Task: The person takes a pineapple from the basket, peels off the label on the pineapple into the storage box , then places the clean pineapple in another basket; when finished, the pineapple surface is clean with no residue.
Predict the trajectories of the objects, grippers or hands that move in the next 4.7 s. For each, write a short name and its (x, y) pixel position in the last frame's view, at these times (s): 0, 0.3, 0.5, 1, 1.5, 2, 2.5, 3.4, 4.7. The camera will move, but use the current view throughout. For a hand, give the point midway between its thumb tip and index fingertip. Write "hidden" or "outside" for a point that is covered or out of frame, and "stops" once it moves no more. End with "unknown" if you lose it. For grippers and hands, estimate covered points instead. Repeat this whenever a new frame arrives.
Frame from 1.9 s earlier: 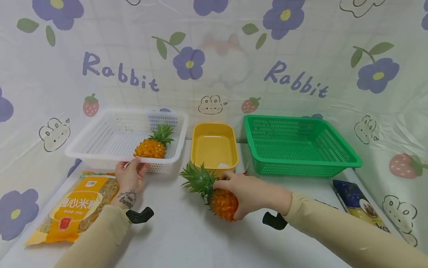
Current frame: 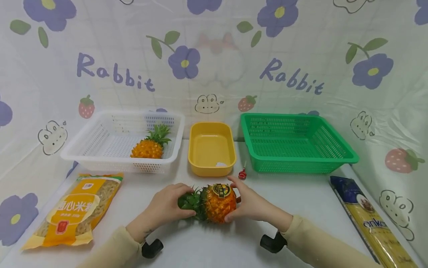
pineapple: (213, 203) (212, 199) (211, 196) (209, 189) stops
round black and gold label: (221, 191) (220, 186) (218, 182) (215, 176) (216, 176) (216, 175) (216, 175) (209, 149) (202, 163)
left hand: (201, 196) (199, 194) (198, 190) (197, 183) (197, 182) (202, 181) stops
right hand: (228, 190) (225, 189) (224, 185) (221, 180) (225, 161) (217, 167) (218, 166) (213, 145) (250, 130)

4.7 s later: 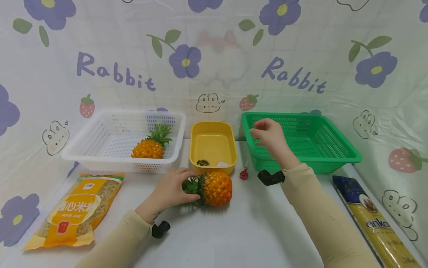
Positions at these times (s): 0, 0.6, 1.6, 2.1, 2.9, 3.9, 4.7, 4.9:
pineapple: (211, 189) (211, 189) (207, 190) (204, 193) (187, 212) (185, 211) (181, 216) (180, 216)
left hand: (204, 182) (204, 181) (235, 179) (229, 188) (194, 217) (204, 195) (200, 209) (198, 210)
right hand: (252, 129) (308, 152) (306, 156) stops

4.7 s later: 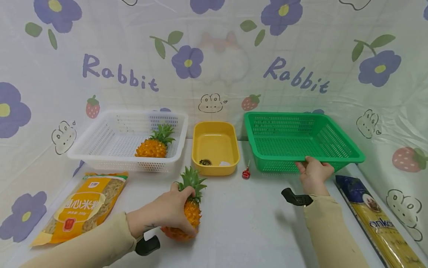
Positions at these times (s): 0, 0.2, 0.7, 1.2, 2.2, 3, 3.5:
pineapple: (183, 214) (182, 214) (184, 211) (166, 145) (122, 134) (127, 147) (126, 146)
left hand: (202, 208) (200, 208) (199, 205) (179, 147) (141, 134) (145, 137) (127, 101)

